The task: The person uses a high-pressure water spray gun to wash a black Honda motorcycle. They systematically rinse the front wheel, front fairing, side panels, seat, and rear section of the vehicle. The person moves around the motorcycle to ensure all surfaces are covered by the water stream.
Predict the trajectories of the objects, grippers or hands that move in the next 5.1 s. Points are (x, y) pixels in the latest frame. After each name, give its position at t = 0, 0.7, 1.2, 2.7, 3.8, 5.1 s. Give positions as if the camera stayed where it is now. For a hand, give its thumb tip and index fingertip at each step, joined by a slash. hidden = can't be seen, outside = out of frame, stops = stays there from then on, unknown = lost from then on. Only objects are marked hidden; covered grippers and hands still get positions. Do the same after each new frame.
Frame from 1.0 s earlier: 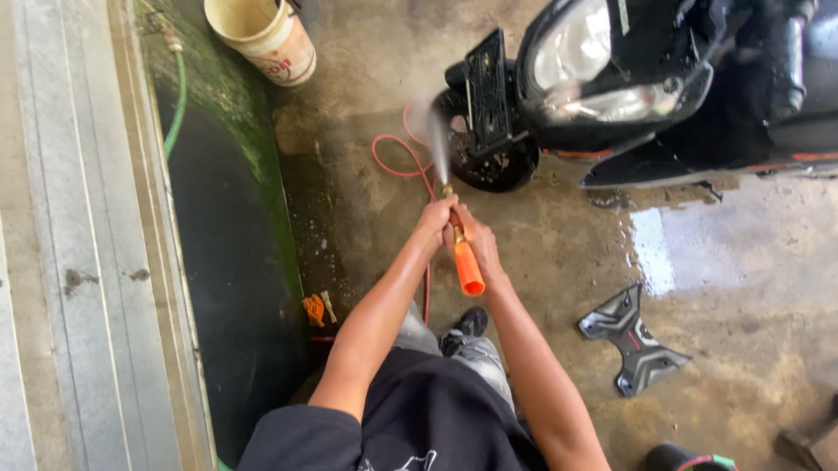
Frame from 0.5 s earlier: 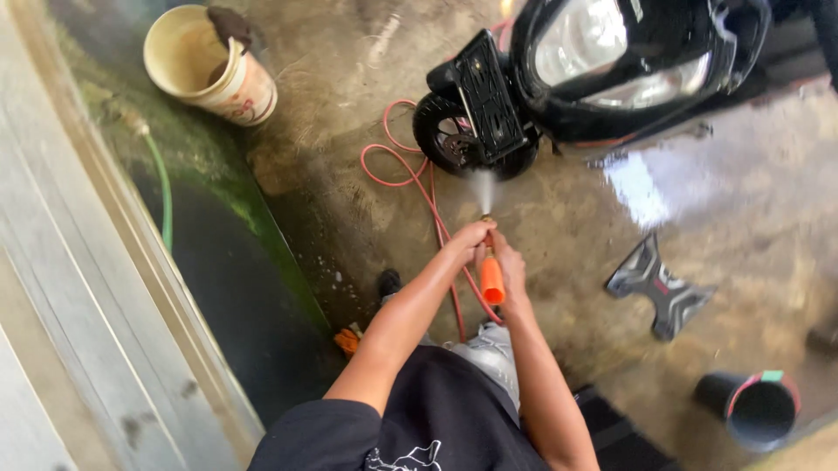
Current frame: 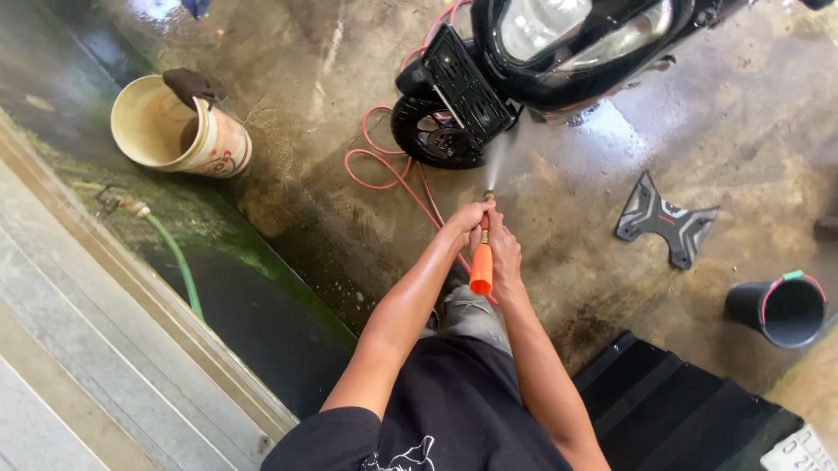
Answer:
orange and brass spray gun: (484, 245) (510, 211) (406, 171) outside outside outside
left hand: (497, 199)/(497, 210) (526, 143)/(518, 179) (460, 105)/(455, 123) outside/(423, 5) (312, 38)/(306, 41) (278, 29)/(275, 23)
right hand: (475, 229)/(484, 211) (497, 179)/(520, 153) (397, 130)/(433, 113) outside outside outside

